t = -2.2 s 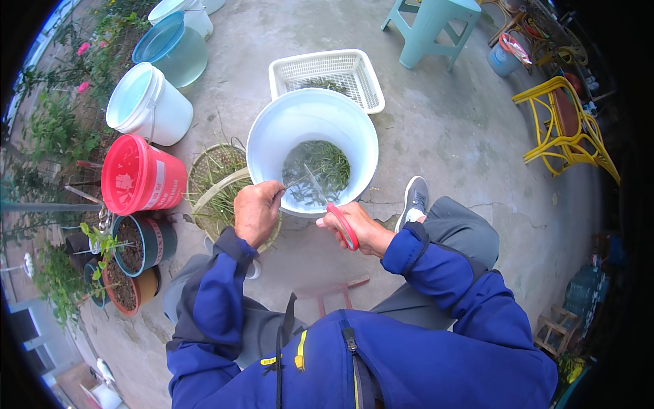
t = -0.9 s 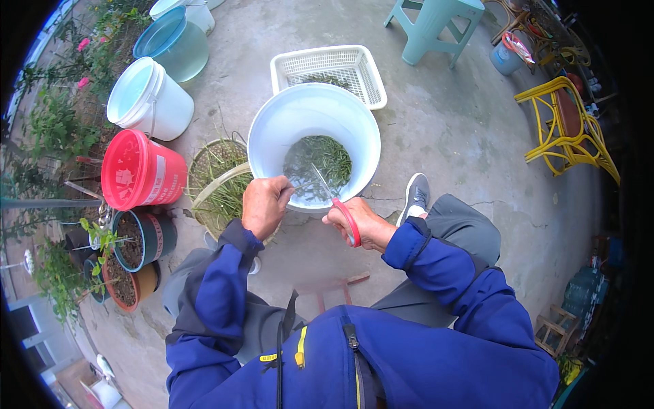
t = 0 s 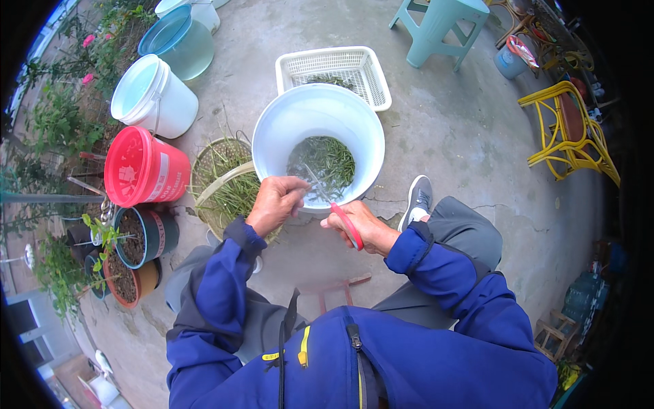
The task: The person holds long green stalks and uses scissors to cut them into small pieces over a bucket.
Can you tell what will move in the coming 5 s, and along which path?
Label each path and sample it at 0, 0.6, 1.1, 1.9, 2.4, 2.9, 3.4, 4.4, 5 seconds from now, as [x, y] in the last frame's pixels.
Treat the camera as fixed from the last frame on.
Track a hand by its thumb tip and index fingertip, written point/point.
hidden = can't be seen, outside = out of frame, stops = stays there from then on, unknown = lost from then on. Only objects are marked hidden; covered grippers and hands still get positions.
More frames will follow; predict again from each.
red-handled scissors: [334, 207] [348, 186] [341, 184] [342, 189] [340, 190] [344, 188] [339, 203] [343, 194] [346, 192]
thin branched green stalk: hidden hidden hidden hidden hidden [217, 169] [250, 153] [278, 157] [276, 159]
left hand: [303, 190]/[310, 190] [308, 186]/[307, 165] [237, 207]/[236, 206] [255, 198]/[253, 192] [236, 184]/[235, 181] [170, 151]/[178, 153] [201, 141]/[209, 143] [235, 134]/[244, 139] [244, 139]/[252, 144]
right hand: [325, 221]/[341, 231] [336, 197]/[345, 205] [332, 196]/[342, 206] [332, 202]/[341, 211] [327, 205]/[341, 216] [329, 206]/[341, 213] [332, 227]/[353, 225] [332, 211]/[339, 218] [337, 208]/[349, 218]

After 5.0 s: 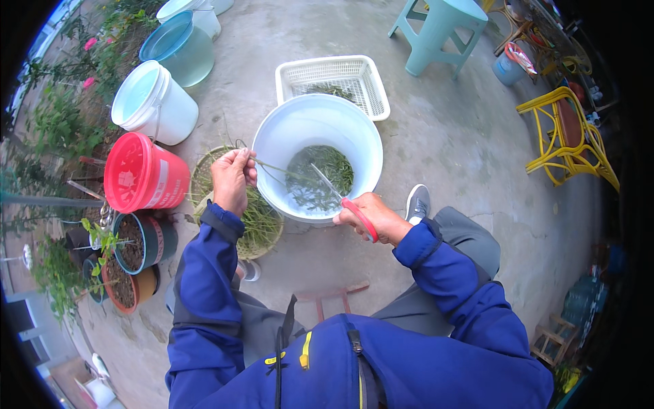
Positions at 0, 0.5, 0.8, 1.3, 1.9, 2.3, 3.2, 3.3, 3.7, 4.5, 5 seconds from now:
red-handled scissors: [344, 202] [340, 208] [340, 208] [341, 207] [339, 209] [337, 208] [337, 208] [340, 203] [364, 184] [344, 201] [345, 197]
thin branched green stalk: [276, 169] [276, 167] [281, 170] [285, 172] [278, 168] [292, 176] [298, 178] [294, 175] [270, 162] [270, 162] [261, 161]
left hand: [244, 148]/[252, 153] [251, 148]/[259, 154] [258, 150]/[267, 158] [266, 154]/[274, 161] [254, 147]/[262, 153] [278, 159]/[285, 165] [286, 162]/[292, 169] [280, 159]/[287, 166] [247, 144]/[250, 157] stops
right hand: [336, 219]/[347, 228] [333, 225]/[351, 233] [331, 225]/[349, 232] [334, 225]/[342, 232] [333, 229]/[349, 235] [329, 224]/[345, 234] [331, 225]/[340, 231] [333, 219]/[343, 227] [349, 201]/[362, 207] [333, 214]/[353, 225] [335, 212]/[353, 224]

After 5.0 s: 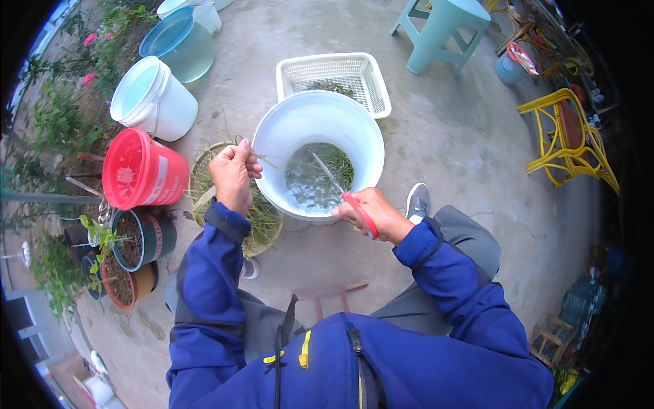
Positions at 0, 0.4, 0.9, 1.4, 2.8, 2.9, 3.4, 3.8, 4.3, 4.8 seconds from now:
red-handled scissors: [345, 195] [340, 205] [341, 203] [343, 201] [338, 206] stops
thin branched green stalk: [261, 157] [256, 155] [277, 164] [274, 164] [298, 172] [298, 172] [288, 154] [299, 157] [315, 183] [318, 188]
left hand: [245, 139]/[248, 151] [240, 137]/[244, 150] [267, 147]/[269, 159] [263, 146]/[267, 157] [293, 163]/[298, 171] [293, 164]/[298, 171] [270, 151]/[276, 151] [279, 158]/[283, 158] [316, 187]/[312, 188] [319, 191]/[315, 195]
right hand: [335, 211]/[353, 222] [331, 224]/[349, 230] [331, 221]/[343, 226] [334, 220]/[345, 226] [332, 226]/[342, 231] [332, 226]/[342, 231] [329, 224]/[343, 227] [326, 227]/[342, 230] [328, 218]/[345, 226] [325, 217]/[336, 225]

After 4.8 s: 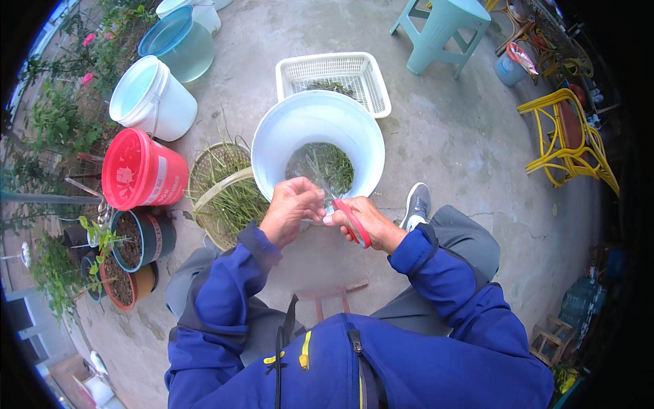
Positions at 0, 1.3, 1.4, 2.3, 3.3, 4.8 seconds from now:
red-handled scissors: [337, 203] [343, 195] [346, 191] [363, 168] [360, 174] [350, 177]
thin branched green stalk: [319, 188] [310, 172] [309, 170] hidden hidden hidden
long branched green stalk: hidden hidden hidden hidden [172, 207] [258, 162]
left hand: [320, 191]/[316, 196] [311, 178]/[315, 186] [307, 173]/[311, 184] [223, 233]/[223, 233] [184, 203]/[184, 202] [245, 147]/[256, 157]
right hand: [326, 218]/[337, 225] [333, 211]/[339, 212] [336, 208]/[339, 207] [354, 180]/[351, 187] [350, 188]/[355, 196] [337, 191]/[344, 199]

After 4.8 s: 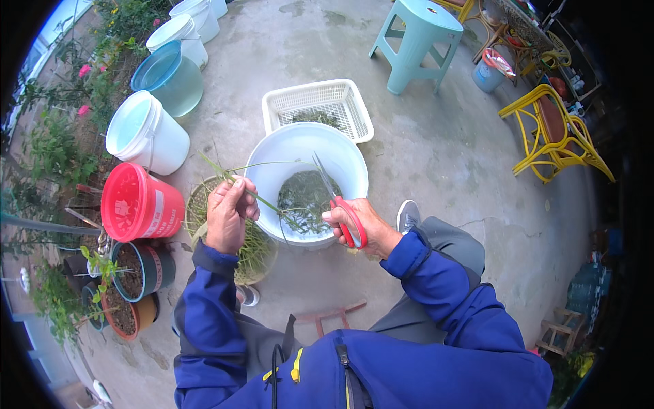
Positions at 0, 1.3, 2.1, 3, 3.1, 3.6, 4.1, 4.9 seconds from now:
red-handled scissors: [336, 201] [331, 217] [325, 229] [329, 223] [331, 220] [328, 222] stops
long branched green stalk: [250, 193] [269, 199] [266, 200] [283, 207] [278, 205] [270, 202] [293, 213] [297, 217]
left hand: [238, 180]/[248, 189] [268, 191]/[273, 204] [265, 190]/[269, 202] [284, 199]/[286, 211] [280, 196]/[281, 207] [269, 190]/[274, 201] [294, 207]/[298, 219] [297, 209]/[301, 221]
right hand: [325, 215]/[332, 222] [320, 232]/[333, 241] [316, 246]/[330, 252] [320, 238]/[334, 248] [322, 236]/[335, 245] [320, 242]/[331, 244] [316, 243]/[335, 249] [319, 242]/[333, 248]

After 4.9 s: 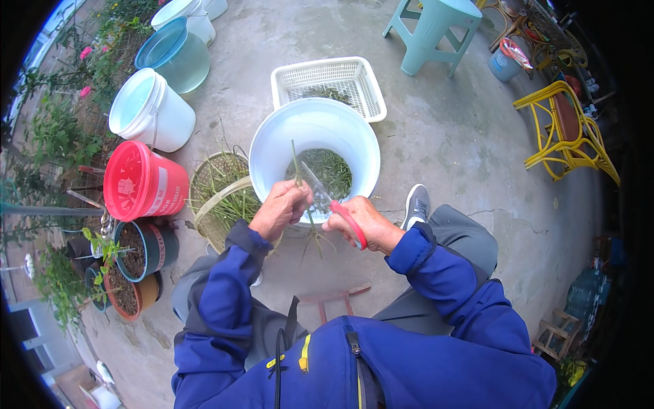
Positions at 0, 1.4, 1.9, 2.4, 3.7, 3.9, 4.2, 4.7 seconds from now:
long branched green stalk: [304, 197] [319, 220] [318, 223] [317, 227] [317, 226] [316, 226] [315, 227] [313, 234]
left hand: [305, 189]/[308, 201] [326, 203]/[322, 221] [328, 205]/[323, 225] [330, 208]/[321, 227] [325, 202]/[321, 221] stops
right hand: [326, 224]/[341, 231] [324, 206]/[330, 221] [324, 206]/[335, 226] [323, 210]/[334, 229] [319, 211]/[329, 228] [319, 211]/[331, 229] [319, 213]/[333, 230] [321, 221]/[341, 233]

